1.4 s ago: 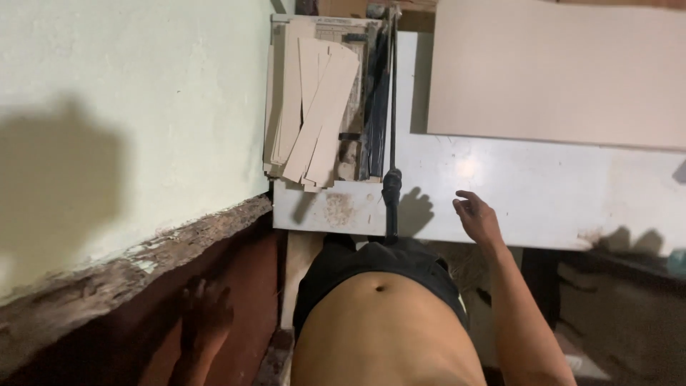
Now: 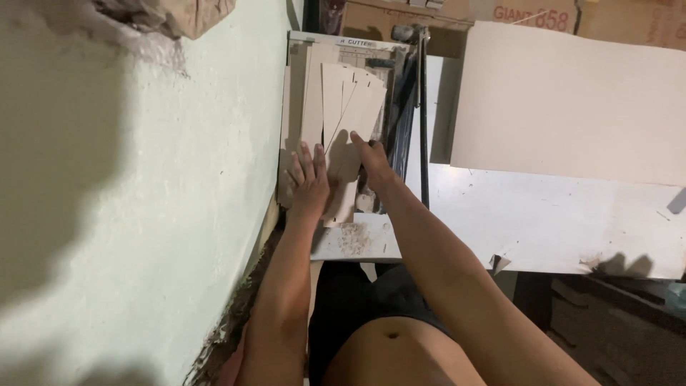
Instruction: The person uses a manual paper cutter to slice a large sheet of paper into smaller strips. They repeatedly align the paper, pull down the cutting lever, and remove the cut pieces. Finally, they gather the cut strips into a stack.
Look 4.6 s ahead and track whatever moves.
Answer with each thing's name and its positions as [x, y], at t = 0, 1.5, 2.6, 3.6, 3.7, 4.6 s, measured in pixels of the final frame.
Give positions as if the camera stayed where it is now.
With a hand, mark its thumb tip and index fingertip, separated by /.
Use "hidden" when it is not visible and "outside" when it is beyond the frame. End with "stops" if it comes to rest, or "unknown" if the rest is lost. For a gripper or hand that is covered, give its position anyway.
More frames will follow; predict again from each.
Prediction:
stack of beige paper strips: [343, 134] [340, 134] [344, 142] [393, 133] [389, 135] [352, 143]
left hand: [324, 176]/[320, 145] [338, 178]/[316, 146] [338, 181]/[314, 145] [313, 144]/[312, 138] [313, 137]/[309, 131] [346, 165]/[354, 155]
right hand: [347, 126]/[368, 141] [338, 130]/[353, 141] [333, 145]/[351, 154] [381, 138]/[401, 130] [373, 139]/[394, 132] [338, 153]/[369, 146]

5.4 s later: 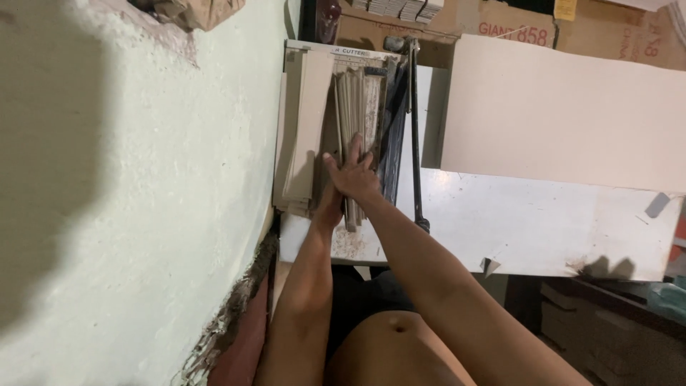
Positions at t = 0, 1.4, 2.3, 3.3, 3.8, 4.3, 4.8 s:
stack of beige paper strips: [350, 145] [316, 121] [328, 152] [321, 147] [321, 148] [326, 147] [328, 145]
left hand: [348, 169]/[351, 167] [312, 125]/[295, 129] [292, 169]/[279, 147] [290, 155]/[288, 152] [292, 159]/[278, 135] [292, 153]/[280, 134] [325, 178]/[310, 153]
right hand: [326, 154]/[360, 136] [314, 121]/[333, 128] [317, 161]/[342, 166] [310, 159]/[340, 163] [310, 157]/[337, 164] [318, 158]/[343, 164] [313, 157]/[335, 160]

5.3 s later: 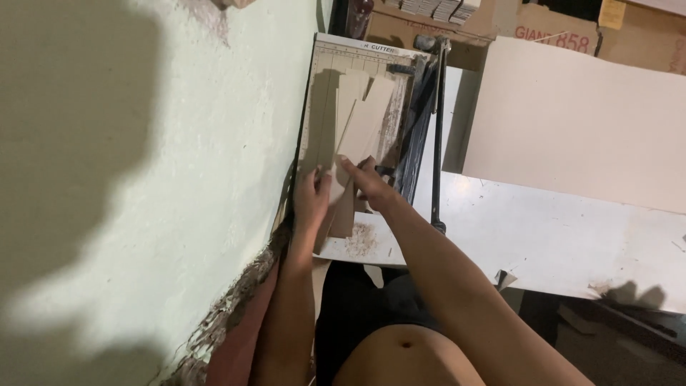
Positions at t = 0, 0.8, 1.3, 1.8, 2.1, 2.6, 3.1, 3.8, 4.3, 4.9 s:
stack of beige paper strips: [349, 150] [344, 188] [340, 178] [347, 149] [342, 144] [335, 147] [331, 143] [378, 90] [362, 127] [371, 123]
left hand: [337, 174]/[325, 169] [321, 224]/[336, 211] [345, 218]/[317, 194] [355, 166]/[311, 149] [339, 153]/[310, 152] [351, 171]/[311, 143] [350, 154]/[314, 136] [385, 152]/[316, 63] [384, 168]/[338, 101] [390, 158]/[352, 104]
right hand: [339, 154]/[365, 159] [346, 184]/[366, 186] [342, 177]/[361, 180] [371, 153]/[382, 158] [348, 158]/[353, 157] [355, 170]/[355, 169] [343, 154]/[352, 157] [358, 167]/[341, 115] [367, 168]/[360, 83] [366, 205]/[410, 38]

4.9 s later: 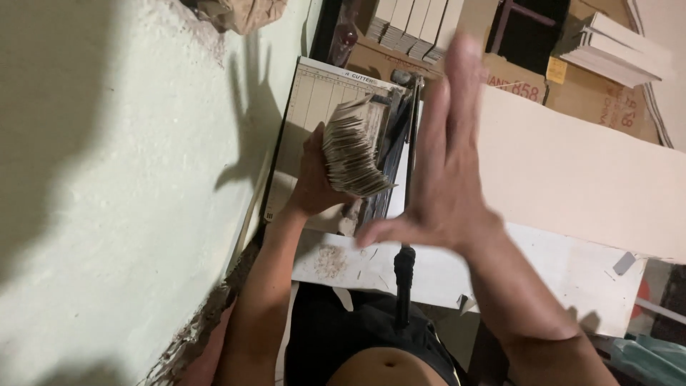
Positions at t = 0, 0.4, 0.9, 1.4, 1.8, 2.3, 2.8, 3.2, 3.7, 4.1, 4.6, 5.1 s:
stack of beige paper strips: [354, 152] [339, 157] [317, 167] [318, 158] [320, 153] [325, 161] [329, 157] [364, 121] [342, 167] [350, 159] [335, 154] [324, 156]
left hand: [370, 187]/[336, 133] [363, 183]/[319, 118] [355, 176]/[304, 149] [328, 188]/[295, 163] [327, 191]/[298, 153] [347, 194]/[316, 151] [328, 184]/[309, 148] [359, 178]/[313, 126] [353, 195]/[311, 130] [363, 184]/[326, 129] [350, 178]/[304, 152] [339, 180]/[304, 152]
right hand: [351, 236]/[404, 86] [314, 208]/[323, 109] [349, 159]/[337, 107] [308, 183]/[294, 142] [327, 194]/[302, 156] [355, 172]/[323, 130] [354, 171]/[322, 126] [359, 171]/[355, 126] [343, 201]/[335, 119] [335, 222]/[341, 122] [427, 151]/[454, 89] [480, 250]/[502, 213]

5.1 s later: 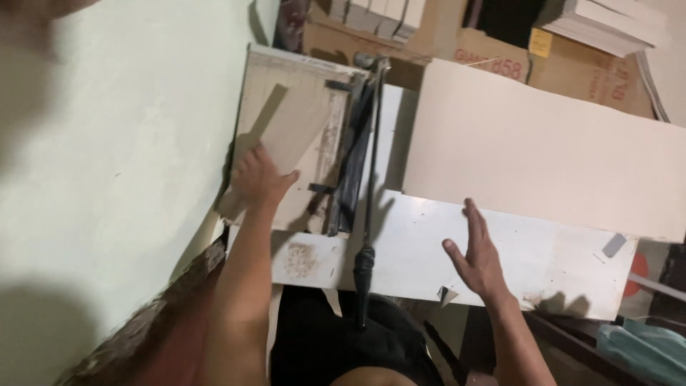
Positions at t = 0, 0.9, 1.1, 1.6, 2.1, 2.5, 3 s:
stack of beige paper strips: [279, 148] [330, 200] [352, 265] [491, 254] [522, 232] [476, 246] [468, 229]
left hand: [297, 173]/[256, 145] [348, 238]/[293, 172] [386, 340]/[360, 213] [452, 317]/[486, 317] [478, 335]/[485, 324] [461, 325]/[507, 267] [511, 258]/[431, 196]
right hand: [442, 242]/[467, 200] [423, 336]/[429, 296] [431, 320]/[414, 286] [550, 281]/[467, 242] [560, 260]/[490, 221] [546, 282]/[490, 232] [489, 282]/[469, 222]

